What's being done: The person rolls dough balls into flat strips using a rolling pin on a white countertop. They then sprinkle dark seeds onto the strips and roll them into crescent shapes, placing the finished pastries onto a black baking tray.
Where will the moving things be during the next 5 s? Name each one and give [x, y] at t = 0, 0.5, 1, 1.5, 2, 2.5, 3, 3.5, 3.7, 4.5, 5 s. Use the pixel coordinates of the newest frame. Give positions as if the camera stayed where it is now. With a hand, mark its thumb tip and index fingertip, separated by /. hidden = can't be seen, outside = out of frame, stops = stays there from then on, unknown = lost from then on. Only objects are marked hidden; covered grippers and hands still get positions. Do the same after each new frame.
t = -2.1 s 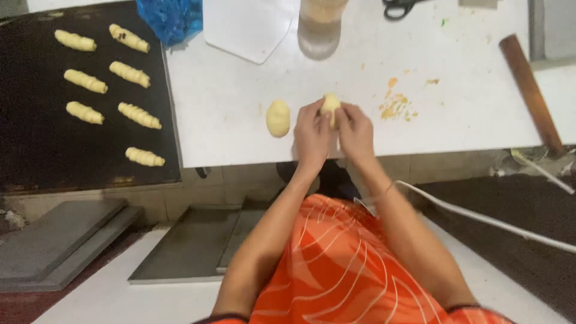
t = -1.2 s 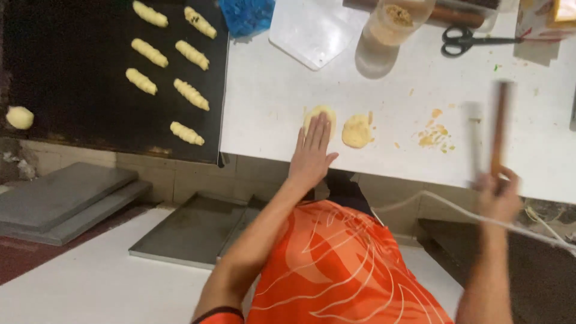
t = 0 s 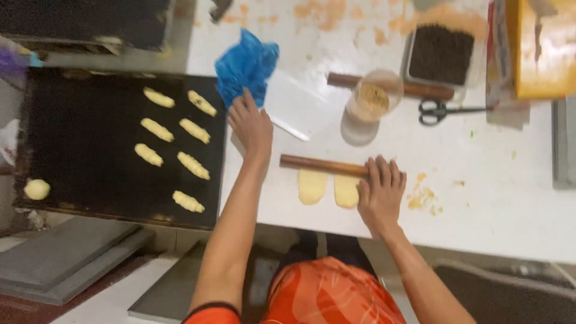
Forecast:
wooden rolling pin: [335, 167] [337, 172] [337, 172] [333, 156] [327, 185] [325, 209] [320, 218] [331, 151] [334, 150] [337, 173] [327, 233]
pale yellow dough piece: [312, 184] [312, 184] [311, 183] [312, 178] [311, 169] [310, 185] [309, 182] [310, 166] [311, 175] [312, 178] [309, 195]
pale yellow dough piece: [347, 188] [347, 188] [345, 187] [347, 181] [343, 175] [344, 192] [343, 188] [341, 170] [343, 177] [347, 181] [346, 199]
blue plastic bag: [247, 68] outside hidden hidden hidden hidden hidden hidden hidden hidden hidden
left hand: [262, 112]/[244, 91] outside [300, 176]/[296, 157] [304, 166]/[298, 142] [308, 158]/[295, 137] [298, 204]/[292, 181] [292, 213]/[286, 196] [296, 137]/[289, 135] [304, 132]/[289, 113] [313, 152]/[299, 130] [294, 244]/[284, 218]
right hand: [362, 182]/[369, 160] [366, 183]/[369, 165] [364, 185]/[365, 169] [365, 170]/[369, 150] [355, 173]/[363, 153] [357, 214]/[363, 195] [354, 222]/[356, 210] unknown

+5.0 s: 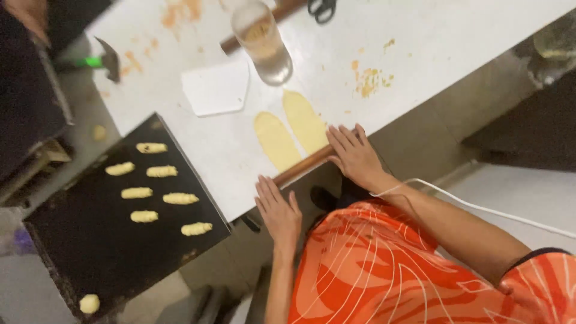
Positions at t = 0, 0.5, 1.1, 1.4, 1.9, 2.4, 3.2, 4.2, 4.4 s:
wooden rolling pin: [311, 163] [381, 85] [374, 66] stops
pale yellow dough piece: [277, 146] [276, 151] [274, 151] [265, 175] [211, 180] [230, 169] [229, 165] [237, 163] [234, 159]
left hand: [293, 192]/[268, 177] [253, 157]/[249, 151] [254, 131]/[254, 129] [253, 173]/[254, 170] [206, 186]/[202, 182] [249, 202]/[239, 196] [248, 201]/[241, 193] [218, 149]/[208, 138] [249, 131]/[238, 122]
right hand: [326, 158]/[325, 133] [396, 110]/[401, 96] [266, 123]/[263, 114] [280, 161]/[277, 159] [221, 176]/[223, 170] [267, 193]/[259, 182] [265, 194]/[256, 183] [235, 126]/[233, 122] [287, 101]/[285, 89]

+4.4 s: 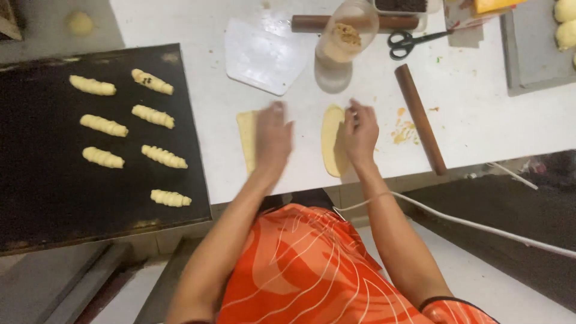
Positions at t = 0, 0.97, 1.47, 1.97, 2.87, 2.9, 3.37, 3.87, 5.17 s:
pale yellow dough piece: [336, 140] [311, 165] [290, 134] [291, 130] [290, 136] [289, 133] [285, 138] stops
pale yellow dough piece: hidden hidden hidden hidden hidden hidden outside outside [504, 84]
left hand: [294, 124]/[284, 107] [300, 164]/[298, 159] [292, 182]/[288, 174] [298, 190]/[297, 175] [276, 111]/[274, 105] [282, 112]/[279, 101] [325, 132]/[313, 105] [471, 103]/[468, 91] [557, 81]/[533, 70]
right hand: [343, 113]/[346, 100] [332, 161]/[333, 159] [306, 181]/[305, 169] [300, 185]/[295, 166] [299, 110]/[296, 100] [297, 118]/[293, 101] [401, 129]/[393, 119] outside outside

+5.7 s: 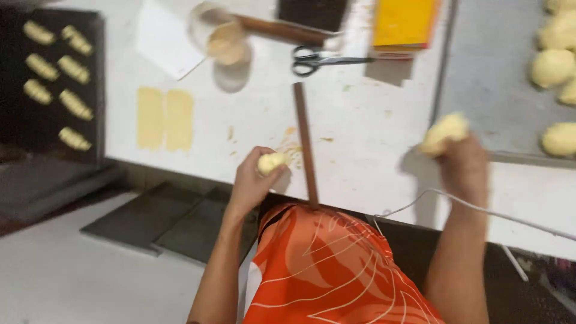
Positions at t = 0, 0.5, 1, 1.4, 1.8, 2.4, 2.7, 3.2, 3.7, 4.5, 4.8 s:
wooden rolling pin: [305, 145] [305, 145] [305, 145] [305, 145] [305, 145] [305, 145] [306, 145] [235, 134] [245, 103] [243, 135] [227, 162]
pale yellow dough piece: [272, 162] [247, 156] [222, 135] [220, 136] [218, 130] [214, 134] [216, 132] [224, 131] [227, 120] [226, 125] [223, 126]
pale yellow dough piece: [445, 134] [266, 153] [251, 138] [246, 146] [251, 146] [240, 136] [235, 139] [237, 134] [242, 121] [247, 128] [245, 130]
left hand: [287, 170]/[276, 155] [251, 167]/[239, 147] [222, 148]/[207, 130] [203, 133]/[207, 129] [207, 135]/[204, 124] [253, 154]/[237, 126] [238, 160]/[226, 133] [211, 129]/[209, 107] [218, 93]/[207, 69] [222, 111]/[213, 87] [209, 157]/[201, 132]
right hand: [444, 140]/[445, 126] [257, 164]/[279, 140] [241, 145]/[265, 134] [244, 151]/[258, 137] [218, 132]/[240, 116] [265, 147]/[283, 130] [299, 176]/[312, 170] [260, 140]/[264, 122] [259, 111]/[271, 91] [263, 129]/[276, 109] [247, 171]/[262, 151]

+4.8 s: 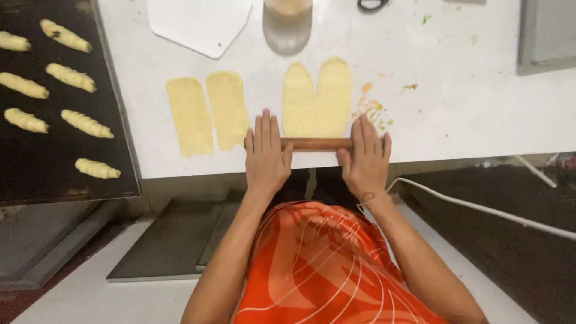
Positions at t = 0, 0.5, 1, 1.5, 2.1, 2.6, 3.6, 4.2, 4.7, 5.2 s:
wooden rolling pin: [315, 144] [317, 108] [313, 154] [321, 79] [318, 51] [320, 101] [426, 85] stops
pale yellow dough piece: [299, 103] [299, 118] [302, 107] [305, 113] [303, 103] [300, 102] [290, 129] [294, 124] [288, 203] [259, 124]
pale yellow dough piece: [334, 99] [331, 114] [336, 104] [336, 112] [331, 106] [331, 98] [335, 100] stops
left hand: [293, 143]/[275, 117] [294, 81]/[272, 52] [287, 167]/[275, 143] [287, 46]/[257, 12] [292, 65]/[276, 42] [296, 79]/[271, 48] [280, 124]/[275, 105] [281, 99]/[282, 92] [277, 193]/[278, 181] [248, 151]/[247, 145]
right hand: [341, 148]/[354, 120] [348, 90]/[361, 60] [342, 168]/[348, 149] [357, 50]/[369, 14] [352, 62]/[354, 33] [349, 77]/[363, 51] [361, 117]/[365, 105] [312, 91]/[312, 89] [306, 189]/[306, 184] [282, 148]/[279, 143]

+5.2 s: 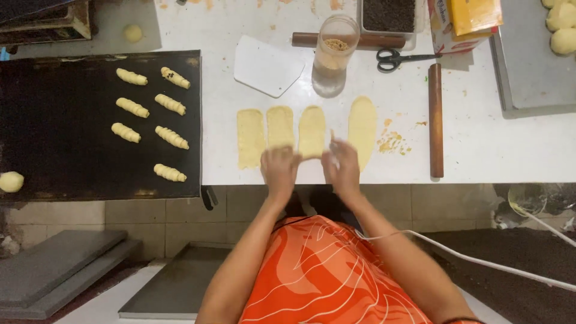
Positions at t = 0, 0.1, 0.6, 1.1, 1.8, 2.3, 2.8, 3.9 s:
pale yellow dough piece: [362, 132] [362, 132] [362, 132] [362, 132] [362, 132] [359, 145] [371, 155] [341, 134]
left hand: [298, 157]/[298, 151] [298, 174]/[299, 163] [314, 182]/[316, 166] [301, 129]/[300, 128] [327, 121]/[316, 104] [357, 108]/[356, 103] [376, 142]/[375, 138] [345, 182]/[345, 168]
right hand: [327, 154]/[325, 150] [324, 172]/[322, 161] [316, 179]/[310, 159] [328, 130]/[331, 124] [340, 112]/[338, 101] [370, 101]/[376, 97] [389, 139]/[386, 137] [348, 177]/[348, 159]

